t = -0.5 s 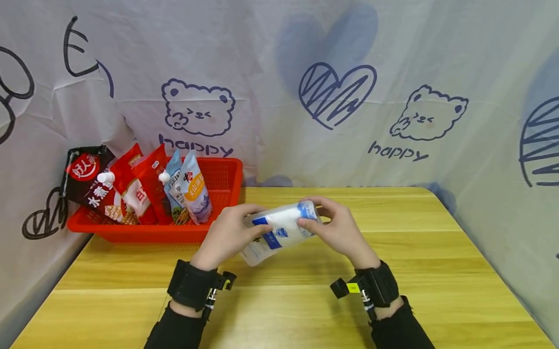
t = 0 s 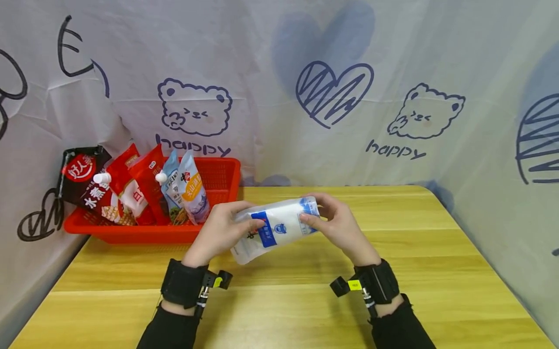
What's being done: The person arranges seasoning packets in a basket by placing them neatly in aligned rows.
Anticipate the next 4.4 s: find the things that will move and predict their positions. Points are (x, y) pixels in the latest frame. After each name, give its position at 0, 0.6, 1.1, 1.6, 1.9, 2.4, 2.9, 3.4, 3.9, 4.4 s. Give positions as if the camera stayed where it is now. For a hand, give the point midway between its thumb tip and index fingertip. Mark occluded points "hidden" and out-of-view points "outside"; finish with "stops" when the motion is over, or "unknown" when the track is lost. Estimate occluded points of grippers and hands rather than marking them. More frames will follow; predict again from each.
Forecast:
white and blue salt pouch: (276, 229) (278, 230) (280, 234) (278, 227) (277, 215) (278, 204) (275, 209) (246, 182) (220, 158) (208, 165)
left hand: (262, 216) (267, 222) (272, 224) (260, 198) (254, 195) (260, 198) (259, 204) (233, 181) (207, 162) (197, 169)
right hand: (297, 206) (286, 223) (282, 228) (285, 221) (288, 214) (291, 206) (283, 208) (276, 198) (247, 203) (229, 207)

